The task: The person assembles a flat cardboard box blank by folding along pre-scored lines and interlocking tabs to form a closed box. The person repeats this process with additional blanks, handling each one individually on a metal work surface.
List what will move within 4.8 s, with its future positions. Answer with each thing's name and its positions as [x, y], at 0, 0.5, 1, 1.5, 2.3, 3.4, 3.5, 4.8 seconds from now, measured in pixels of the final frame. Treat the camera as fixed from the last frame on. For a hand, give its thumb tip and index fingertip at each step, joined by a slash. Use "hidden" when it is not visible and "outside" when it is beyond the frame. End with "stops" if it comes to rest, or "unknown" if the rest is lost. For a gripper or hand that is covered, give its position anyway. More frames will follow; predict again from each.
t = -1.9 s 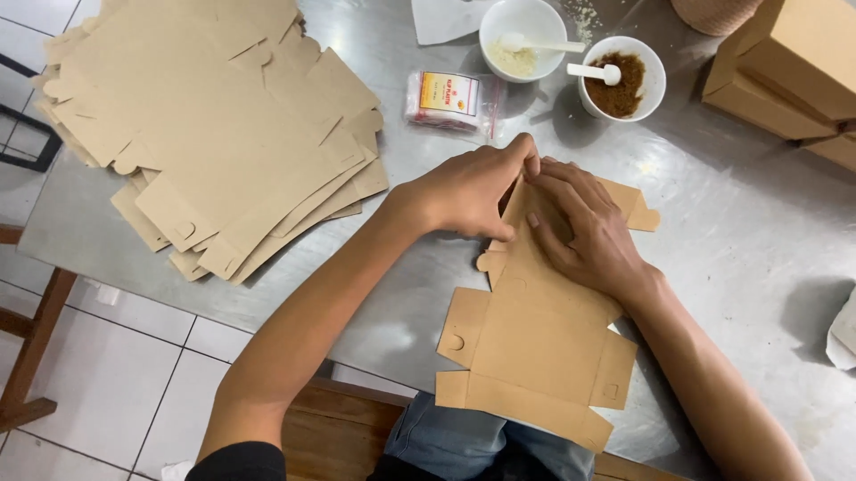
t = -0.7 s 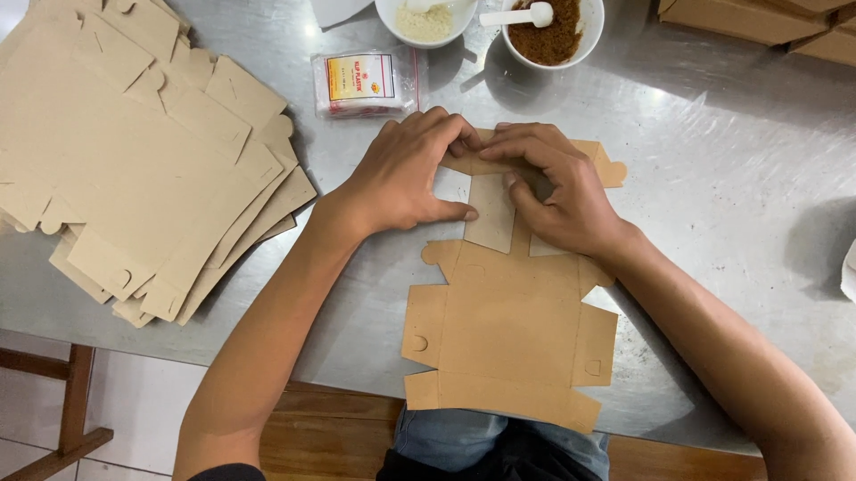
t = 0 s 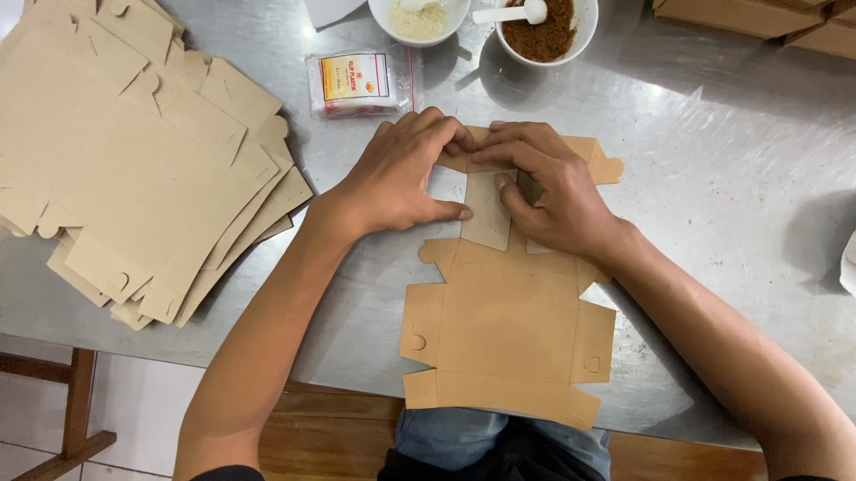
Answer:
left hand: [465, 219]/[469, 150] [467, 183]/[471, 151] [465, 225]/[468, 153] [462, 239]/[470, 152] [463, 182]/[471, 150] [465, 223]/[471, 152] [466, 219]/[471, 151] [465, 227]/[470, 151]

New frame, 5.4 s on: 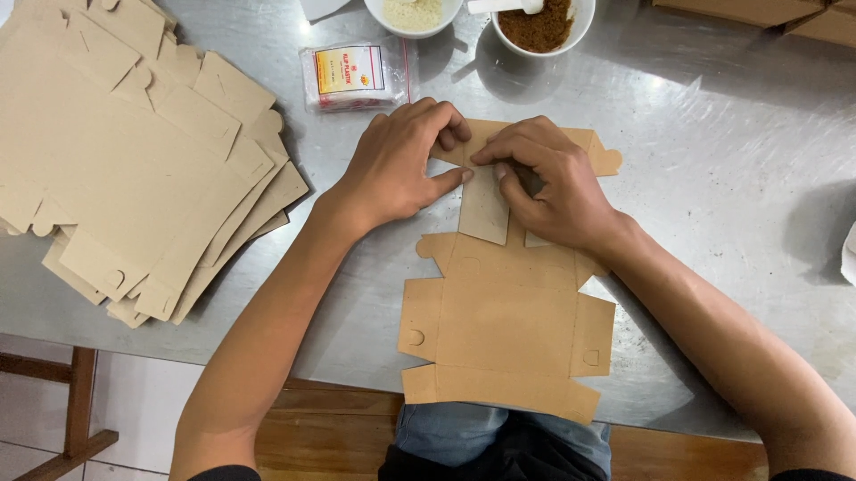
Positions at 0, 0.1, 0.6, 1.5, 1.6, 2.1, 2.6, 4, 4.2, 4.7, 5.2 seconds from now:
brown cardboard box blank: [512, 263] [510, 264] [514, 271] [565, 230] [571, 221] [663, 262] [534, 212] [530, 218] [528, 218] [522, 237] [463, 182]
left hand: [462, 178]/[464, 141] [461, 177]/[464, 140] [452, 228]/[463, 146] [501, 180]/[492, 123] [485, 164]/[492, 110] [488, 285]/[502, 316] [516, 288]/[559, 277] [492, 179]/[464, 97] [499, 191]/[469, 101] [447, 164]/[447, 139] [383, 149]/[352, 85]
right hand: [502, 165]/[481, 162] [500, 165]/[479, 162] [588, 206]/[597, 124] [672, 174]/[729, 99] [686, 169]/[736, 106] [805, 193]/[817, 213] [658, 210]/[639, 169] [580, 257]/[592, 197] [595, 260]/[584, 210] [629, 237]/[593, 203] [642, 209]/[644, 167]

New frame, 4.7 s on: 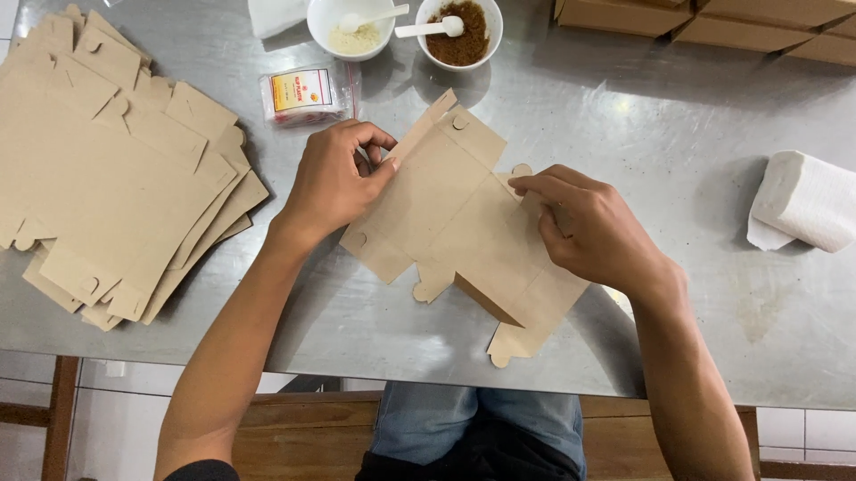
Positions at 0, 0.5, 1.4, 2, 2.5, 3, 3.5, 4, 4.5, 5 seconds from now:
brown cardboard box blank: [461, 224] [407, 180] [408, 180] [397, 182] [393, 178] [392, 182] [398, 181] stops
left hand: [392, 166]/[391, 145] [334, 155]/[301, 101] [486, 272]/[488, 178] [480, 242]/[476, 156] [470, 246]/[481, 168] [462, 222]/[477, 166] stops
right hand: [549, 215]/[516, 188] [561, 192]/[560, 158] [538, 179]/[547, 165] [489, 208]/[485, 176] [470, 251]/[496, 145] [482, 188]/[514, 113] [494, 147]/[509, 113] [479, 188]/[498, 111] [468, 240]/[481, 125] [463, 248]/[474, 134]

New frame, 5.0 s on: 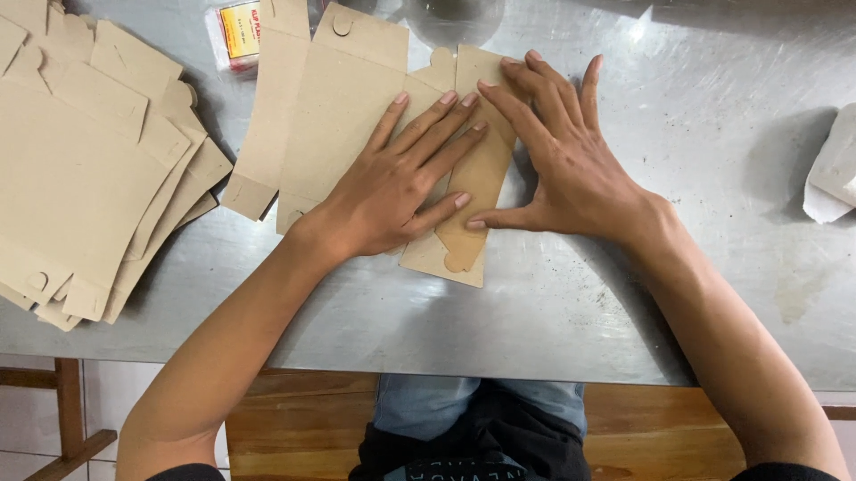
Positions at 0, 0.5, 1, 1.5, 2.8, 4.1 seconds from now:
brown cardboard box blank: [385, 142] [386, 143] [384, 143] [384, 143] [383, 145] [447, 110]
left hand: [470, 197]/[486, 123] [471, 196]/[486, 124] [470, 196]/[486, 124] [471, 197]/[485, 124] [470, 199]/[483, 124] [161, 64]/[294, 13]
right hand: [468, 228]/[482, 84] [496, 117]/[534, 55] [485, 165]/[520, 63] [476, 224]/[490, 90] [505, 123]/[539, 51] [681, 71]/[746, 83]

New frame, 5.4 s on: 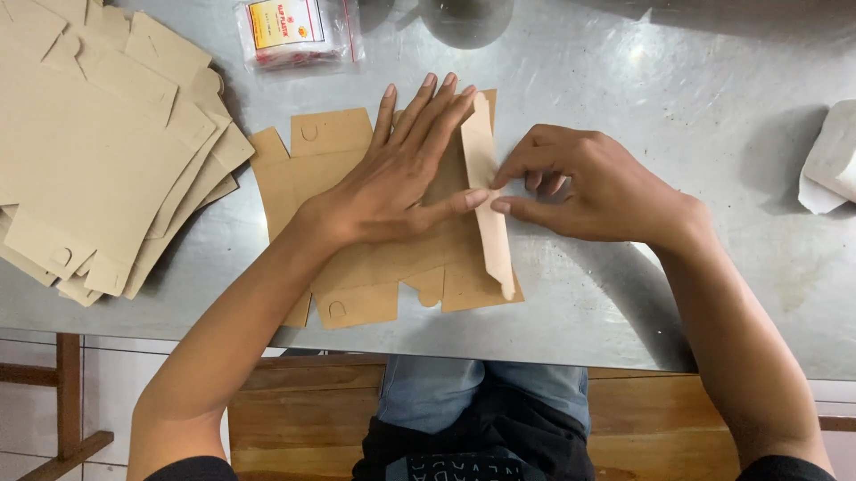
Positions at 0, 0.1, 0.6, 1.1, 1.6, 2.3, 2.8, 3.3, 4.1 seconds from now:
left hand: [485, 196]/[472, 90] [484, 201]/[472, 89] [478, 217]/[460, 89] stops
right hand: [498, 209]/[496, 193] [494, 223]/[493, 190] [488, 254]/[485, 98] [485, 182]/[498, 84] [483, 154]/[512, 73] [491, 247]/[513, 79] [488, 231]/[517, 77] [485, 156]/[522, 67] [491, 215]/[524, 69]

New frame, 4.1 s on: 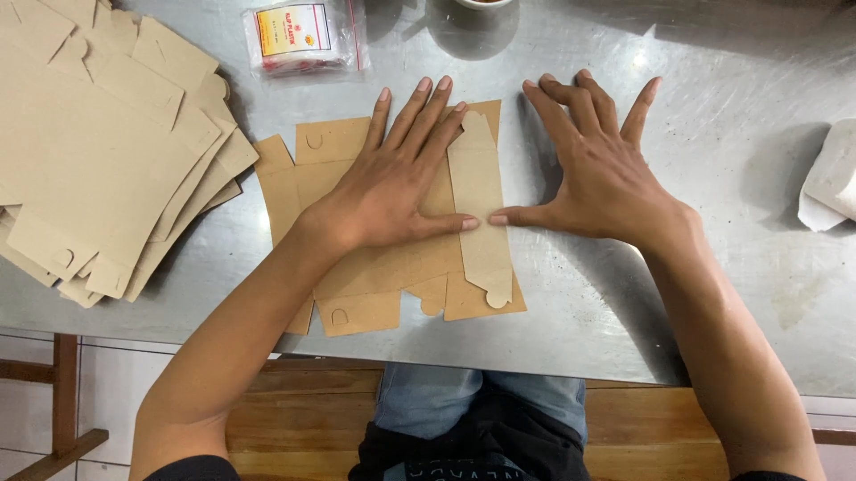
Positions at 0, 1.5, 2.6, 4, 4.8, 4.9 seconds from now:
brown cardboard box blank: [395, 224] [395, 226] [393, 225] [391, 230] [384, 251] [384, 253]
left hand: [481, 226]/[463, 105] [480, 226]/[465, 105] [481, 227]/[463, 105] [481, 206]/[496, 122] [471, 178]/[495, 144] [477, 183]/[498, 146]
right hand: [493, 226]/[529, 81] [490, 159]/[520, 111] [499, 273]/[517, 108] [468, 210]/[508, 110] [476, 203]/[477, 170] [476, 203]/[482, 187]

